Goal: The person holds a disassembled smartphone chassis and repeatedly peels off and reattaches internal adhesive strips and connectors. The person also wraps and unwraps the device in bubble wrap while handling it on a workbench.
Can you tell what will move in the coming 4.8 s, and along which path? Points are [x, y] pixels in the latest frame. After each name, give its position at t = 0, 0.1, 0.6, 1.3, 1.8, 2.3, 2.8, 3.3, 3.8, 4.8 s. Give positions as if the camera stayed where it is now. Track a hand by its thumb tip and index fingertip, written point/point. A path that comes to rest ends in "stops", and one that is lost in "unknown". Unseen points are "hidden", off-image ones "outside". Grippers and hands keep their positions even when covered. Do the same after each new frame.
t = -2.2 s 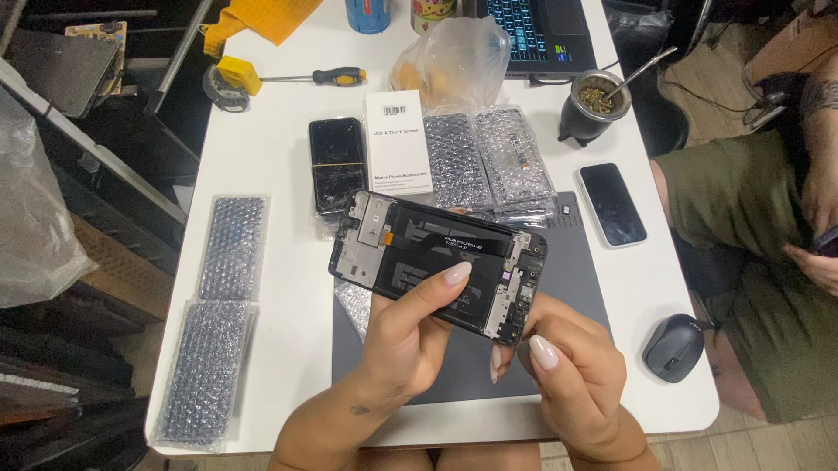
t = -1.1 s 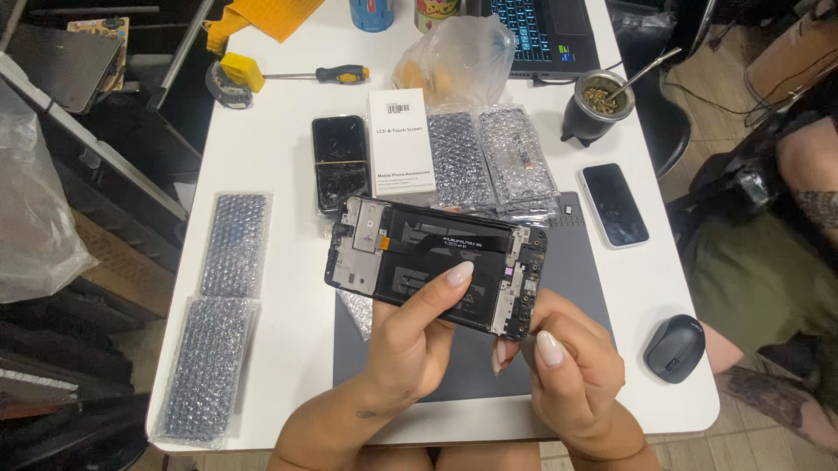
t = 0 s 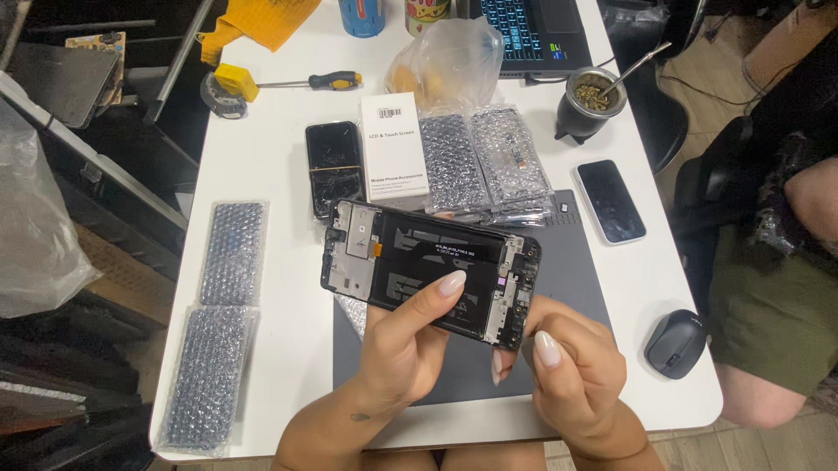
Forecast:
disassembled black smartphone chassis: [431, 272] [431, 274] [422, 276] [451, 273] [459, 277] [434, 275] [441, 274] [434, 276] [450, 285] [443, 286]
thin metal pry pick: [529, 348] [529, 348] [530, 341] [559, 327] [581, 324] [567, 308] [586, 301] [547, 346] [583, 354] [600, 343]
left hand: [455, 276]/[449, 229] [457, 280]/[453, 231] [455, 289]/[439, 231] [470, 284]/[472, 235] [478, 290]/[481, 240] [463, 287]/[451, 232] [461, 284]/[457, 231] [451, 285]/[446, 228] [466, 307]/[473, 245] [464, 318]/[478, 261]
right hand: [541, 337]/[515, 365] [543, 337]/[520, 369] [536, 336]/[520, 358] [576, 320]/[564, 362] [597, 318]/[560, 334] [545, 306]/[540, 323] [566, 293]/[551, 318] [524, 345]/[519, 354] [586, 360]/[544, 358] [593, 342]/[578, 357]

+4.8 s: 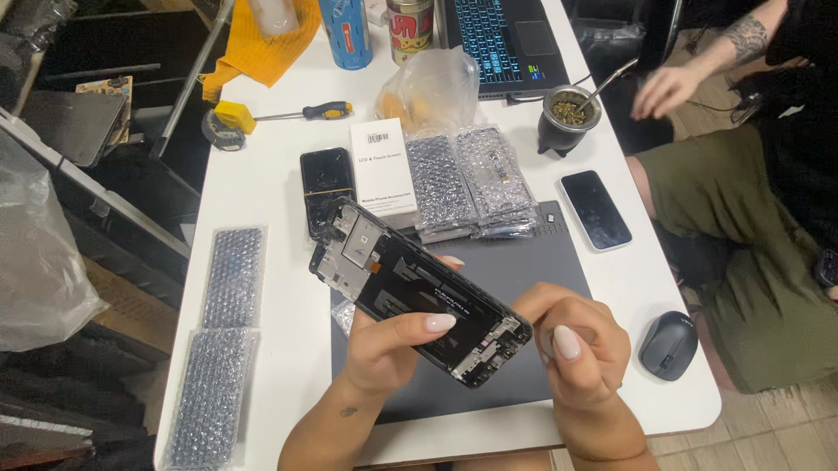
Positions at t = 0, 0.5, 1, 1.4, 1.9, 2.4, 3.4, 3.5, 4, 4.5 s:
thin metal pry pick: [567, 336] [555, 335] [540, 324] [539, 340] [536, 339] [538, 346] [532, 351] [531, 352] [520, 359] [509, 366]
left hand: [440, 320]/[453, 268] [445, 320]/[454, 269] [452, 320]/[460, 269] [439, 312]/[452, 262] [446, 313]/[455, 266] [453, 323]/[462, 286] [445, 314]/[458, 277] [445, 318]/[458, 281] [451, 321]/[466, 288] [450, 319]/[463, 290]
right hand: [557, 335]/[550, 352] [544, 327]/[549, 354] [545, 307]/[531, 333] [545, 335]/[525, 356] [544, 332]/[529, 344] [540, 337]/[540, 360] [540, 350]/[541, 373] [539, 349]/[543, 371] [505, 331]/[517, 362] [514, 364]/[521, 389]

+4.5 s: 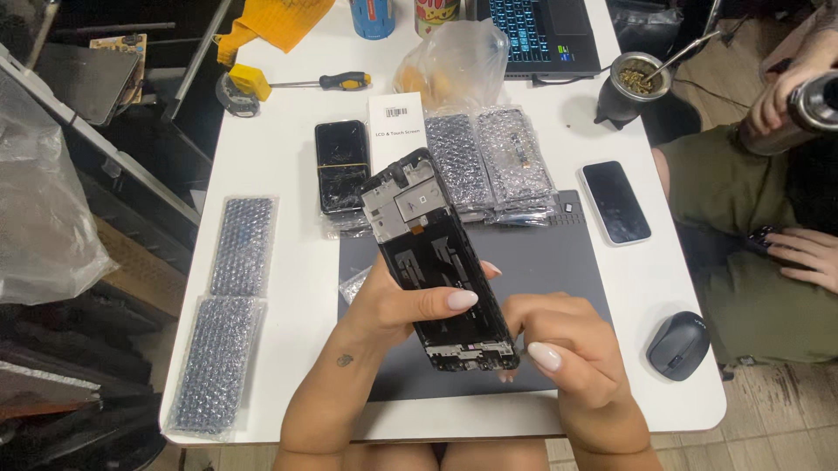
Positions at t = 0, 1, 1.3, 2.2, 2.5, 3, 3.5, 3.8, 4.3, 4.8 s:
disassembled black smartphone chassis: [437, 262] [450, 280] [446, 275] [445, 280] [463, 310] [463, 313] [463, 276] [487, 293] [482, 292] [462, 274]
thin metal pry pick: [525, 351] [531, 362] [532, 365] [548, 315] [552, 300] [553, 390] [543, 362] [538, 348] [528, 329] [499, 368]
left hand: [466, 299]/[479, 271] [479, 321]/[494, 295] [473, 313]/[486, 282] [481, 326]/[489, 293] [490, 368]/[506, 282] [485, 355]/[503, 292] [472, 279]/[479, 266] [494, 295]/[504, 277] [492, 292]/[499, 278] [471, 265]/[478, 248]
right hand: [533, 348]/[534, 374] [530, 331]/[530, 351] [546, 366]/[555, 379] [520, 346]/[536, 362] [557, 287]/[556, 335] [548, 395]/[553, 402] [491, 360]/[501, 378] [508, 335]/[536, 358] [534, 323]/[519, 350] [497, 361]/[499, 387]

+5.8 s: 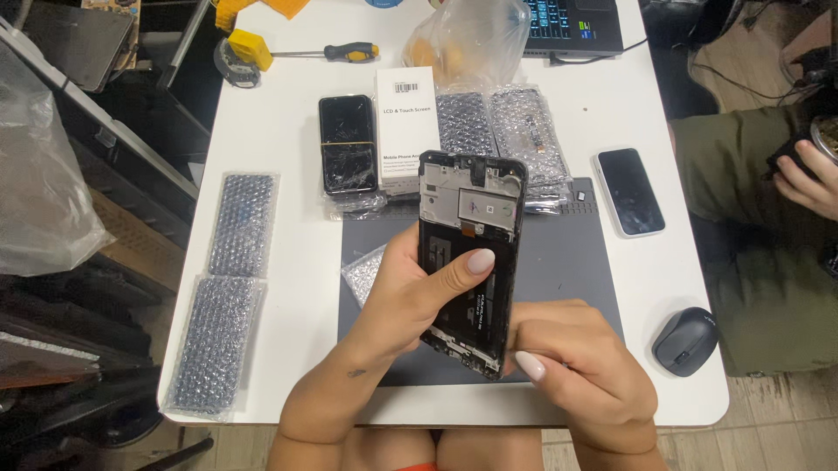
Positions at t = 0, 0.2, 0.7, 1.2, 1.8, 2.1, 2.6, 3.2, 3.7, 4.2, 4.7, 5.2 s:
disassembled black smartphone chassis: [471, 262] [465, 257] [488, 273] [525, 330] [501, 311] [485, 301] [472, 285] [499, 311] [508, 309] [495, 290] [525, 336] [522, 321]
thin metal pry pick: [536, 358] [559, 344] [620, 308] [682, 271] [664, 369] [603, 411] [618, 399] [636, 384] [584, 355] [551, 370] [653, 272] [635, 324]
left hand: [486, 253]/[487, 234] [482, 247]/[481, 227] [506, 269]/[506, 252] [540, 347]/[553, 316] [515, 310]/[525, 289] [496, 292]/[494, 285] [484, 272]/[496, 261] [511, 314]/[527, 287] [525, 320]/[535, 305] [514, 292]/[512, 264] [539, 358]/[554, 313] [533, 348]/[539, 305]
right hand: [524, 351]/[520, 377] [515, 342]/[543, 365] [524, 330]/[544, 365] [669, 249]/[658, 299] [677, 385]/[623, 351] [603, 418]/[565, 380] outside/[543, 469] [641, 398]/[600, 357] [592, 351]/[579, 381] [526, 360]/[532, 380] [652, 258]/[600, 275] [638, 326]/[599, 351]

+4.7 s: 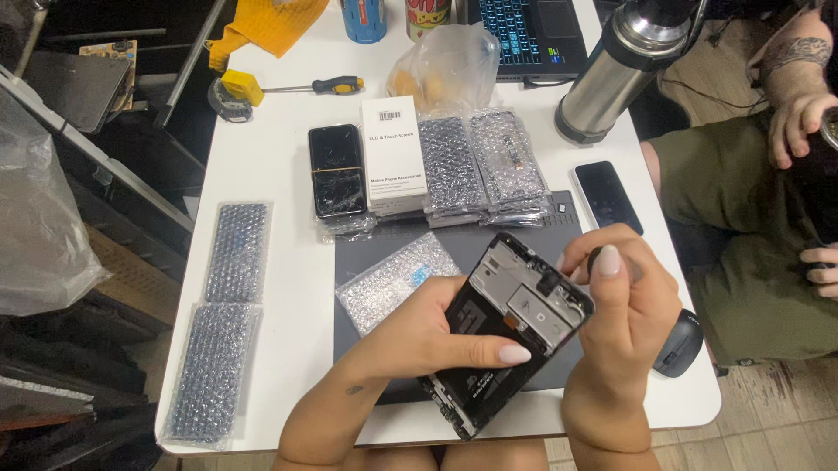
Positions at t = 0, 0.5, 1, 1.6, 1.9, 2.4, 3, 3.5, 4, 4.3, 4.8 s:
disassembled black smartphone chassis: [504, 334] [501, 320] [503, 322] [487, 299] [468, 285] [471, 282] [478, 290] [462, 290] [414, 342] [398, 378] [368, 421]
thin metal pry pick: [611, 264] [600, 313] [599, 322] [625, 305] [520, 330] [519, 311] hidden hidden hidden hidden [486, 449]
left hand: [517, 352]/[531, 311] [512, 343]/[518, 305] [514, 352]/[508, 319] [502, 310]/[509, 282] [482, 277]/[482, 264] [487, 280]/[486, 267] [501, 294]/[498, 269] [493, 297]/[487, 275] [445, 341]/[432, 317] [431, 377]/[419, 362] [385, 423]/[398, 401]
right hand: [608, 250]/[568, 271] [601, 313]/[573, 342] [604, 314]/[595, 348] [595, 283]/[563, 323] [529, 320]/[511, 354] [527, 301]/[523, 337] [539, 292]/[543, 322] [525, 311]/[525, 328] [484, 378]/[503, 397] [468, 395]/[490, 409] [478, 447]/[493, 431]

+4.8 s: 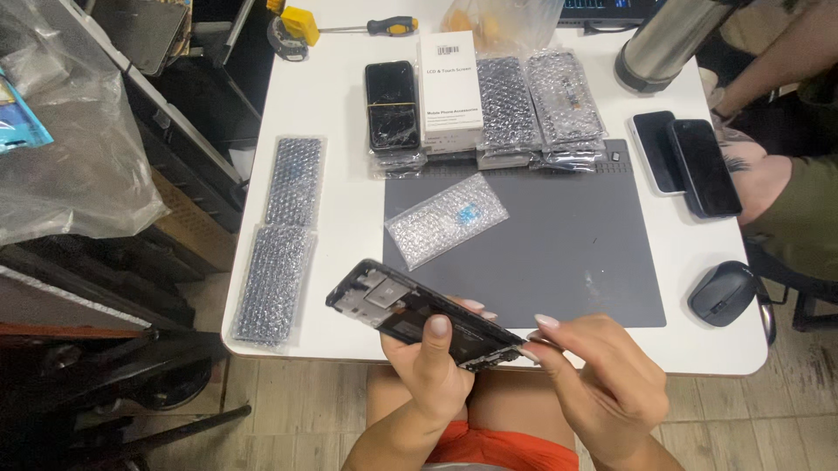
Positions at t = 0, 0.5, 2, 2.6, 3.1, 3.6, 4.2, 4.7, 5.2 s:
disassembled black smartphone chassis: [426, 318] [423, 361] [444, 384] [463, 383] [469, 379] [474, 373] [463, 363] [462, 346] [468, 329]
thin metal pry pick: [540, 343] [534, 377] [534, 394] [530, 398] [532, 394] [535, 389] [516, 380] [530, 362] [547, 352]
left hand: [443, 317]/[452, 307] [433, 369]/[396, 329] [463, 395]/[445, 369] [487, 393]/[463, 373] [499, 386]/[473, 371] [505, 390]/[519, 368] [501, 372]/[486, 359] [501, 361]/[495, 349] [500, 333]/[479, 323]
right hand: [532, 342]/[548, 327] [555, 378]/[534, 342] [532, 396]/[550, 399] [543, 397]/[546, 406] [541, 395]/[549, 401] [546, 387]/[553, 397] [515, 386]/[532, 388] [542, 363]/[551, 373] [553, 356]/[566, 362]

